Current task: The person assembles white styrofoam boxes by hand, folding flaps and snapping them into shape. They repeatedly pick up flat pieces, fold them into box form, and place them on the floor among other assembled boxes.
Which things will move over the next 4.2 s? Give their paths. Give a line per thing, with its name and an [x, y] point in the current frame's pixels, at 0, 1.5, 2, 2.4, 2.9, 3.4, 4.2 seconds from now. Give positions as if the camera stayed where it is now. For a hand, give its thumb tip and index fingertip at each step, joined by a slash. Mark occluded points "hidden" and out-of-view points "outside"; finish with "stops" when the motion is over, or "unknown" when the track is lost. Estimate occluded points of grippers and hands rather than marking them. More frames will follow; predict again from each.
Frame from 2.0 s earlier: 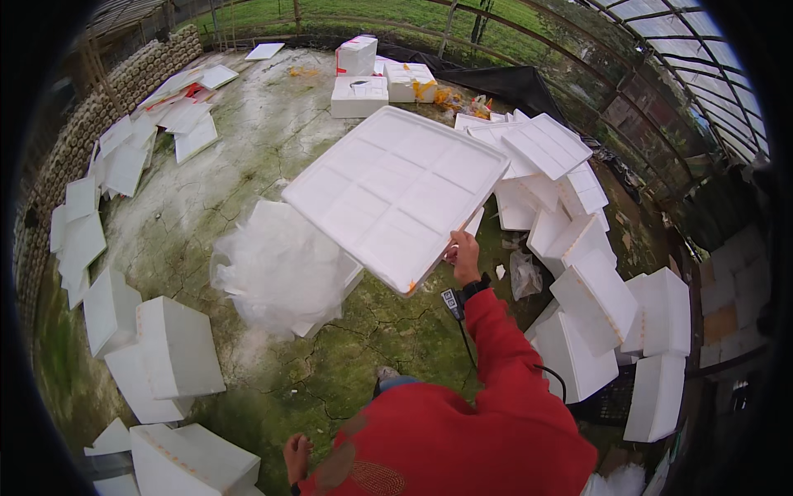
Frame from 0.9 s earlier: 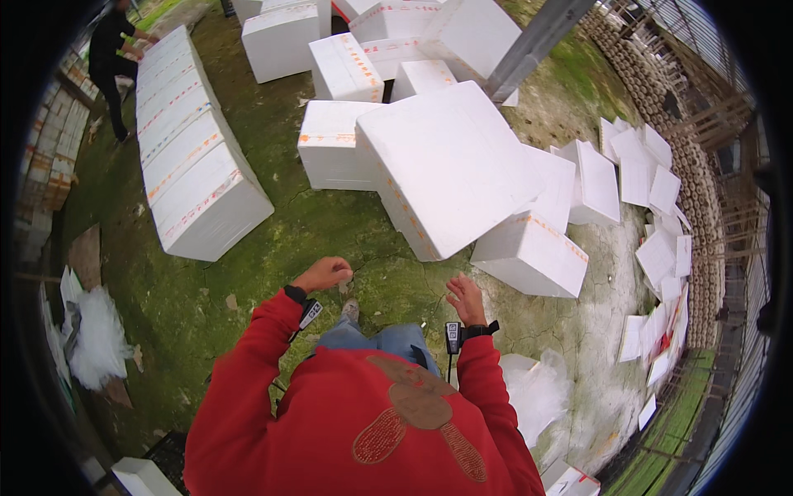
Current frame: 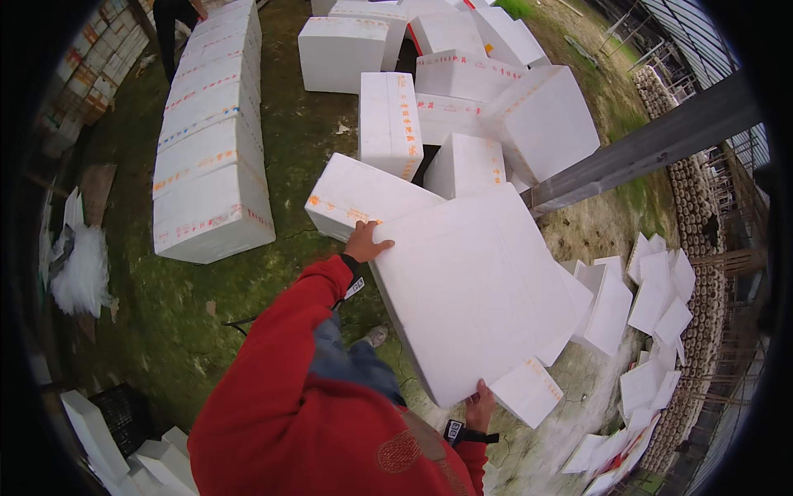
white foam box with orange-lettered tape: [471, 291] [490, 245] [493, 247] [489, 245] [491, 236] [498, 244] [481, 249]
white foam lid with orange-lettered edge: hidden [451, 209] [452, 205] [450, 203] [454, 192] [450, 201] [461, 213]
left hand: [390, 245]/[374, 225] [396, 304]/[433, 236] [391, 309]/[417, 278] [381, 294]/[393, 276] [390, 286]/[398, 269] [373, 285]/[383, 270] [362, 286]/[372, 272]
right hand: [483, 381]/[479, 383] [425, 339]/[468, 300] [426, 341]/[467, 306] [426, 339]/[464, 306] [385, 313]/[402, 280] [391, 309]/[407, 291] [539, 176]/[551, 177]

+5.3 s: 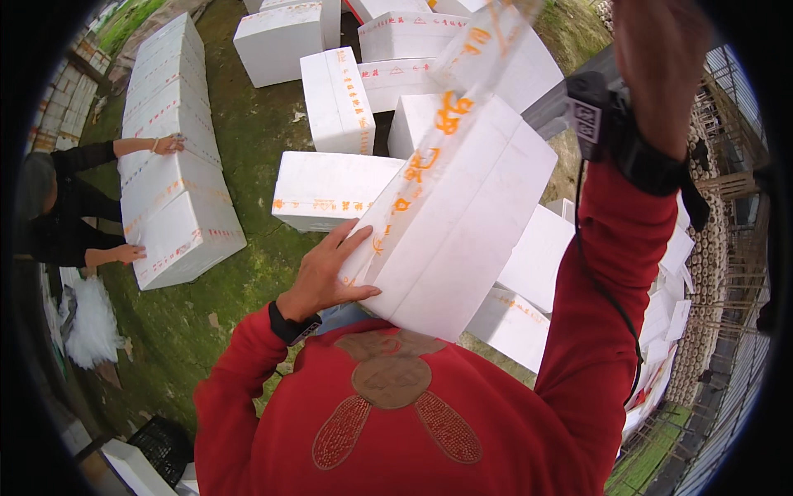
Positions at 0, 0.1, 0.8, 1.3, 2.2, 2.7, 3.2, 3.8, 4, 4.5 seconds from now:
white foam box with orange-lettered tape: [452, 217] [447, 219] [390, 177] [453, 207] [502, 227] [506, 224] [540, 213] [555, 231] [566, 242] [548, 233]
white foam lid with orange-lettered edge: [403, 192] [406, 179] [344, 170] [449, 151] [498, 167] [524, 165] [498, 177] [519, 187] [516, 193] [486, 176]
strip of clear tape with orange lettering: [465, 87] [509, 131] [366, 193] [275, 112] [220, 280] hidden hidden hidden hidden hidden
left hand: [373, 292]/[366, 231] [376, 288]/[374, 245] [350, 239]/[356, 247] [149, 138]/[166, 142] [251, 301]/[248, 296] [408, 200]/[409, 161] [411, 251]/[413, 230] [475, 292]/[503, 277] [460, 281]/[486, 268] [423, 262]/[443, 239]

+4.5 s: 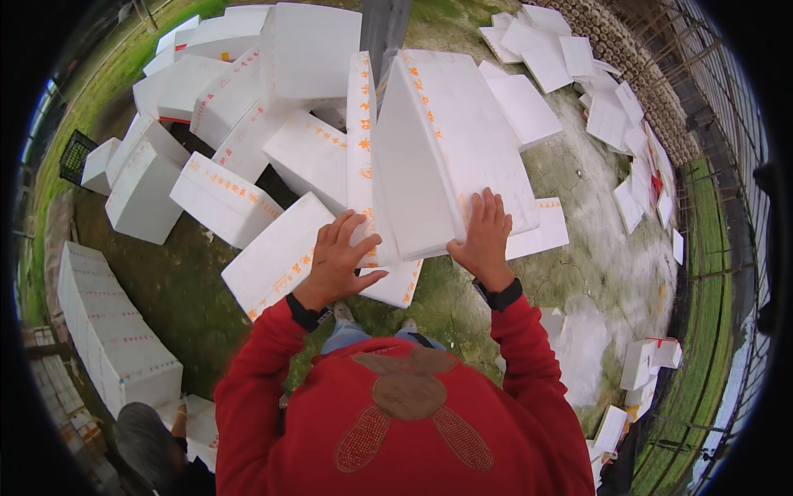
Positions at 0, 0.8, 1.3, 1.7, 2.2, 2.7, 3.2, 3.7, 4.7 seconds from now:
white foam box with orange-lettered tape: [456, 151] [445, 153] [387, 155] [390, 190] [410, 187] [396, 190] [378, 181] [352, 171] [520, 86]
white foam lid with orange-lettered edge: [362, 161] [385, 209] [368, 219] [381, 253] [390, 258] [371, 272] [341, 254] [323, 269] [340, 254]
left hand: [380, 271]/[377, 242] [409, 244]/[430, 221] [446, 270]/[449, 261] [336, 243]/[334, 234] [365, 224]/[366, 217] [344, 231]/[347, 230] [339, 210]/[319, 227] [308, 249]/[301, 250] [279, 310]/[273, 288]
right hand: [451, 236]/[474, 193] [490, 265]/[523, 225] [433, 186]/[422, 122] [456, 236]/[451, 172] [448, 248]/[446, 180] [429, 245]/[418, 178] [400, 231]/[381, 166] [380, 205]/[356, 144] [648, 123]/[651, 125]

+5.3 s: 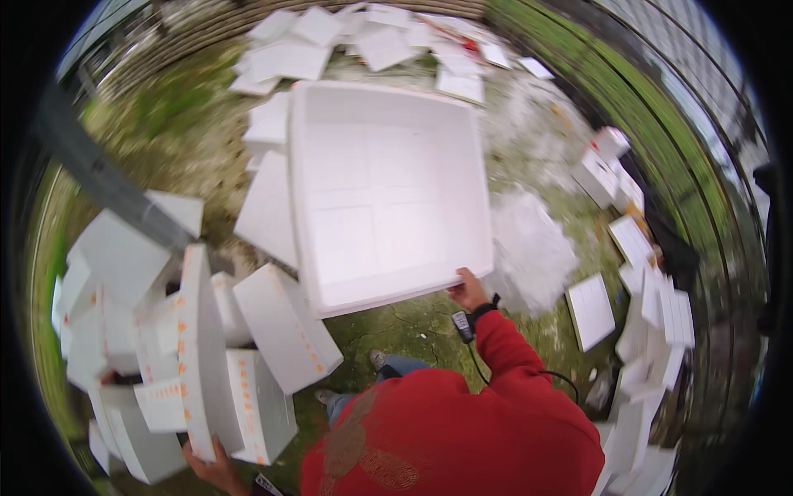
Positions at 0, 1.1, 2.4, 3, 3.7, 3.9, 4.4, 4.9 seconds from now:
white foam box with orange-lettered tape: [390, 196] [574, 381] [577, 411] stops
white foam lid with orange-lettered edge: [201, 353] [488, 354] [633, 337] [649, 257] hidden hidden hidden hidden
left hand: [214, 438]/[193, 439] [443, 366]/[418, 343] [634, 380]/[645, 370] [580, 338]/[580, 320] [496, 400]/[484, 398] [455, 437]/[443, 439] [428, 451]/[421, 455] [421, 409]/[422, 413]
right hand: [459, 267]/[455, 274] [561, 445]/[554, 444] [638, 385]/[651, 363] [673, 302]/[684, 283] [467, 321]/[449, 306] [420, 364]/[402, 355] [333, 338]/[337, 336] [296, 331]/[303, 335]

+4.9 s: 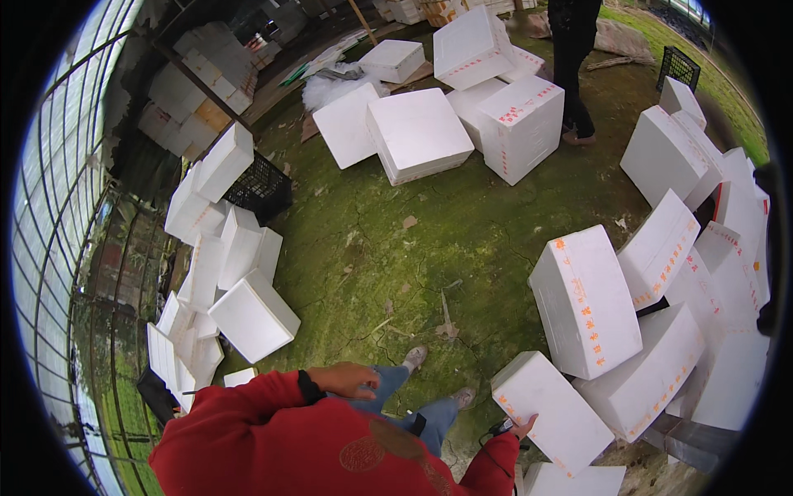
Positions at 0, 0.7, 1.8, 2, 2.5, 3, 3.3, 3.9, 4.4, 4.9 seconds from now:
white foam box with orange-lettered tape: [551, 412] [360, 285] [217, 328] [218, 323] [230, 309] hidden hidden hidden hidden hidden
white foam box with red-lettered tape: hidden [446, 58] [446, 58] [446, 58] [446, 58] [446, 58] [446, 58] [391, 106] [363, 90] [343, 75]
left hand: [372, 398]/[373, 388] [349, 363]/[325, 320] [246, 341]/[261, 340] [249, 311]/[261, 316] [284, 257]/[288, 261] [300, 193]/[303, 197] [316, 176]/[317, 181] [375, 130]/[370, 127] [358, 114]/[363, 126] [343, 100]/[344, 97]
right hand: [541, 415]/[534, 407] [357, 324]/[364, 318] [349, 273]/[357, 271] [351, 259]/[361, 259] [348, 221]/[357, 220] [365, 179]/[372, 182] [406, 170]/[412, 180] [429, 156]/[433, 170] [350, 104]/[364, 91] [338, 109]/[349, 96]

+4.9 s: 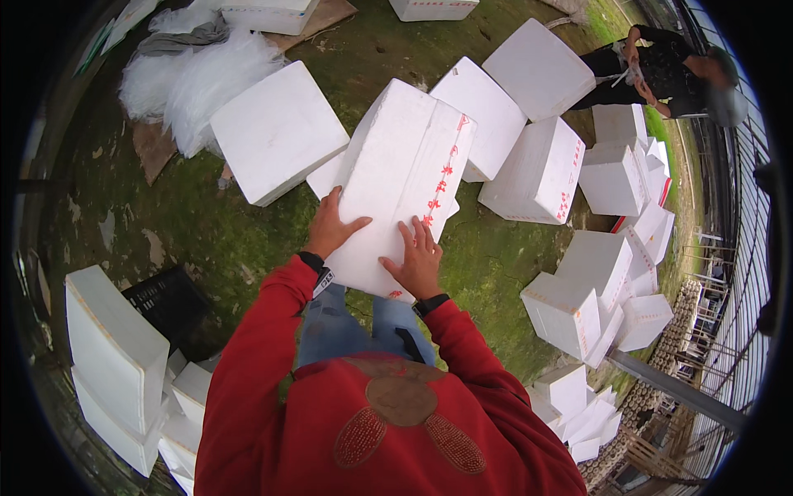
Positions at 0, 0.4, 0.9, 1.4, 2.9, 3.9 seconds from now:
white foam box with red-lettered tape: [399, 186] [396, 188] [380, 187] [396, 181] [364, 200] [465, 220]
left hand: [368, 220]/[336, 186] [347, 216]/[322, 192] [340, 211]/[315, 191] [332, 230]/[313, 202] [314, 248]/[279, 213] [449, 235]/[456, 195]
right hand: [386, 260]/[401, 224] [375, 259]/[396, 225] [401, 258]/[436, 230] [399, 210]/[419, 196] [403, 266]/[423, 243] [438, 268]/[462, 254]

